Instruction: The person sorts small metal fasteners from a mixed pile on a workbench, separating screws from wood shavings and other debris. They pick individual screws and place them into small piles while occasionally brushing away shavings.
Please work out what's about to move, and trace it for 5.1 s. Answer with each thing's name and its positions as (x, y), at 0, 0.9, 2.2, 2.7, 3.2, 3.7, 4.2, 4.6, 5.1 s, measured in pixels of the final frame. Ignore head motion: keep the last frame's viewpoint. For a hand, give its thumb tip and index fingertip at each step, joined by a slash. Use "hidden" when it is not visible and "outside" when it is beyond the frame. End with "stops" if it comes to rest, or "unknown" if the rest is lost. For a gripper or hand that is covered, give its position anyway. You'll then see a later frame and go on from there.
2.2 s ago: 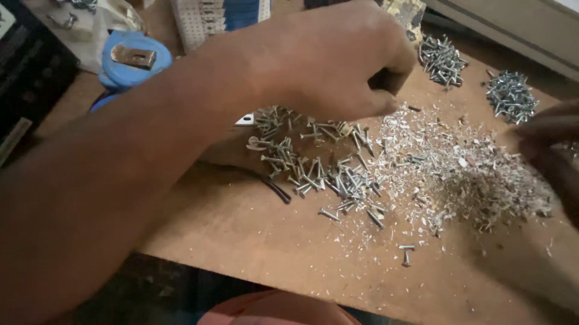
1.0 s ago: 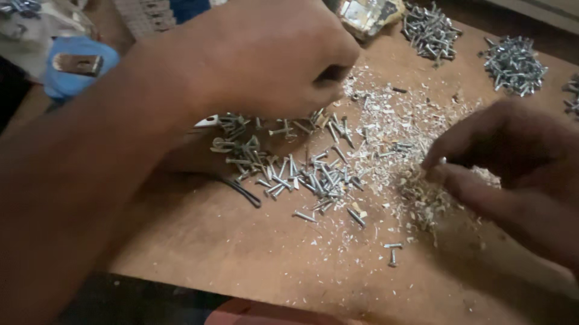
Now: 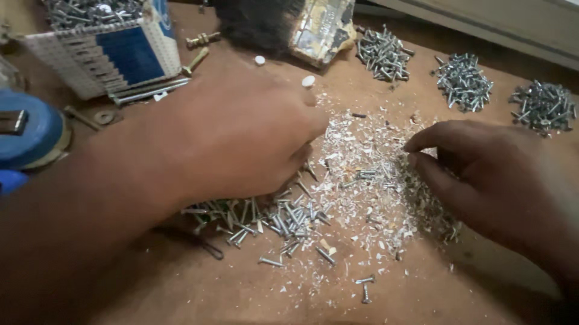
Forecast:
left hand: (292, 145)/(281, 139) (271, 129)/(285, 124) (279, 116)/(286, 115) (282, 184)/(289, 174) (278, 184)/(292, 181) (275, 170)/(291, 163) (279, 182)/(297, 171) (280, 194)/(304, 191) (289, 161)/(318, 158)
right hand: (417, 161)/(419, 152) (401, 188)/(384, 166) (363, 242)/(337, 197) (390, 223)/(368, 192) (381, 228)/(357, 196) (376, 238)/(342, 192) (369, 236)/(355, 200) (331, 247)/(337, 229) (359, 206)/(363, 205)

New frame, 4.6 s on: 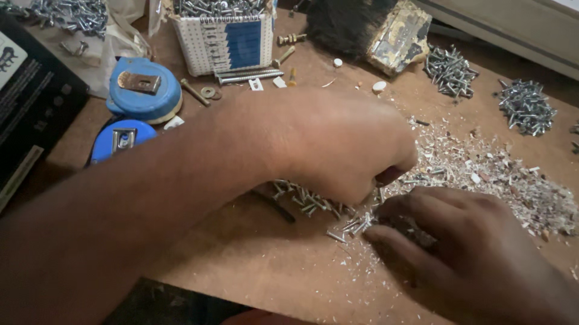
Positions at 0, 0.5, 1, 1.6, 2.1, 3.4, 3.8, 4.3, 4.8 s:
small bunch of silver screws: hidden hidden hidden (444, 219) (446, 254) hidden hidden hidden hidden
left hand: (351, 181)/(370, 183) (363, 153)/(389, 155) (371, 151)/(394, 152) (455, 209)/(478, 196) (441, 111)/(446, 93) (387, 71)/(393, 65) (382, 89)/(389, 76) (375, 85)/(385, 80) (380, 81)/(385, 74)
right hand: (382, 241)/(387, 226) (411, 208)/(414, 210) (419, 227)/(423, 225) (508, 151)/(427, 196) (454, 261)/(438, 269) (400, 233)/(364, 201) (390, 220)/(378, 188) (380, 219)/(367, 189) (376, 191)/(379, 184)

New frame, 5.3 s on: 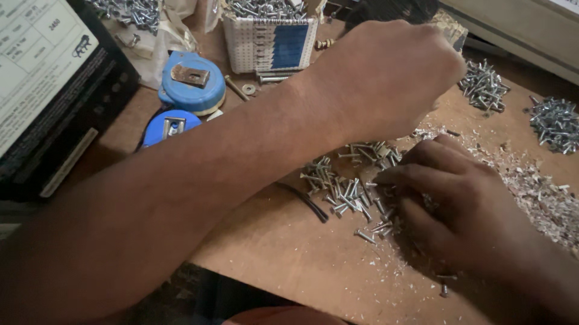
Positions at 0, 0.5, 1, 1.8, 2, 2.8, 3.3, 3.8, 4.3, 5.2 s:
small bunch of silver screws: hidden hidden hidden hidden (488, 183) (465, 230) (446, 214) hidden hidden hidden
left hand: (413, 89)/(420, 82) (421, 94)/(425, 82) (415, 89)/(421, 83) (417, 91)/(425, 83) (419, 92)/(427, 81) (422, 91)/(425, 81) (418, 81)/(429, 75) (419, 85)/(426, 77) (417, 86)/(425, 79) (401, 97)/(408, 90)
right hand: (404, 202)/(386, 179) (430, 164)/(416, 167) (399, 212)/(385, 196) (419, 220)/(402, 204) (479, 189)/(465, 206) (418, 227)/(395, 208) (406, 206)/(394, 191) (459, 175)/(462, 183) (420, 217)/(395, 181) (434, 185)/(424, 164)

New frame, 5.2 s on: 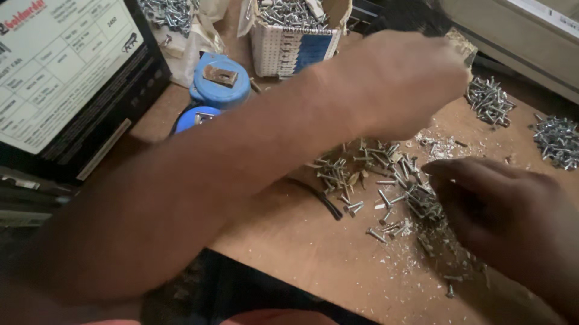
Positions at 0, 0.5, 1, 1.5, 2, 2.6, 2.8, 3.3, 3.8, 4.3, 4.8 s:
small bunch of silver screws: hidden hidden (571, 165) (563, 157) hidden hidden hidden hidden hidden hidden hidden
single metal screw: hidden hidden hidden hidden hidden hidden hidden hidden (417, 106) (469, 161) outside
left hand: (413, 107)/(420, 101) (345, 195)/(352, 194) (329, 195)/(332, 190) (336, 190)/(341, 196) (397, 146)/(411, 139) (391, 125)/(410, 120) (386, 127)/(405, 123) (394, 124)/(411, 121) (417, 130)/(455, 106) (416, 147)/(416, 131) (302, 161)/(309, 153)
right hand: (441, 193)/(432, 173) outside outside/(566, 140) (549, 164)/(529, 153) (511, 87)/(495, 81) (541, 92)/(541, 81) (515, 119)/(514, 107) (517, 118)/(496, 85) (468, 144)/(461, 131) (481, 162)/(474, 155) outside

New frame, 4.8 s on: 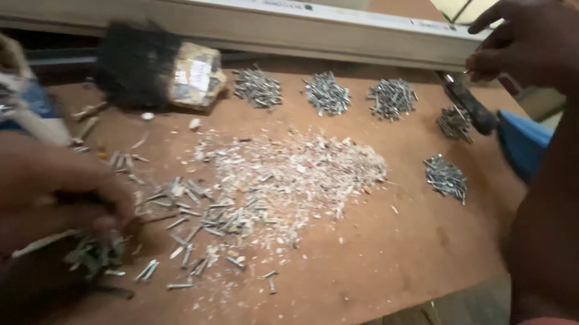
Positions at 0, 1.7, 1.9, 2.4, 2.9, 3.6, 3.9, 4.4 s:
white notched plastic piece: (92, 157) (92, 157) (92, 157) (92, 157) (92, 157) (92, 157) (118, 170) (106, 175)
left hand: (115, 230)/(122, 216) (80, 152)/(86, 139) (71, 163)/(78, 142) (45, 171)/(79, 152) (65, 177)/(84, 158) (16, 156)/(40, 137) (23, 153)/(34, 132) (65, 180)/(81, 160)
right hand: (465, 56)/(477, 31) (296, 126)/(291, 115) (244, 175)/(240, 165) (192, 201)/(205, 199) (270, 178)/(262, 161) (151, 160)/(113, 151) (185, 203)/(145, 192) (227, 196)/(211, 184)

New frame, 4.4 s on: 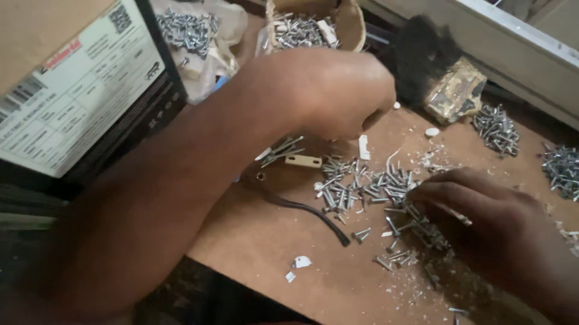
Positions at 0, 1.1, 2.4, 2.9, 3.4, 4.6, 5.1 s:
white notched plastic piece: (364, 147) hidden (308, 144) (326, 149) hidden (368, 150) (368, 150)
left hand: (338, 135)/(350, 124) (367, 154)/(379, 150) (301, 148)/(300, 141) (321, 155)/(319, 146) (375, 156)/(373, 154) (333, 143)/(340, 128) (334, 167)/(344, 157)
right hand: (424, 216)/(415, 197) (415, 212)/(415, 194) outside outside outside (452, 237)/(445, 212) (451, 236)/(446, 216)

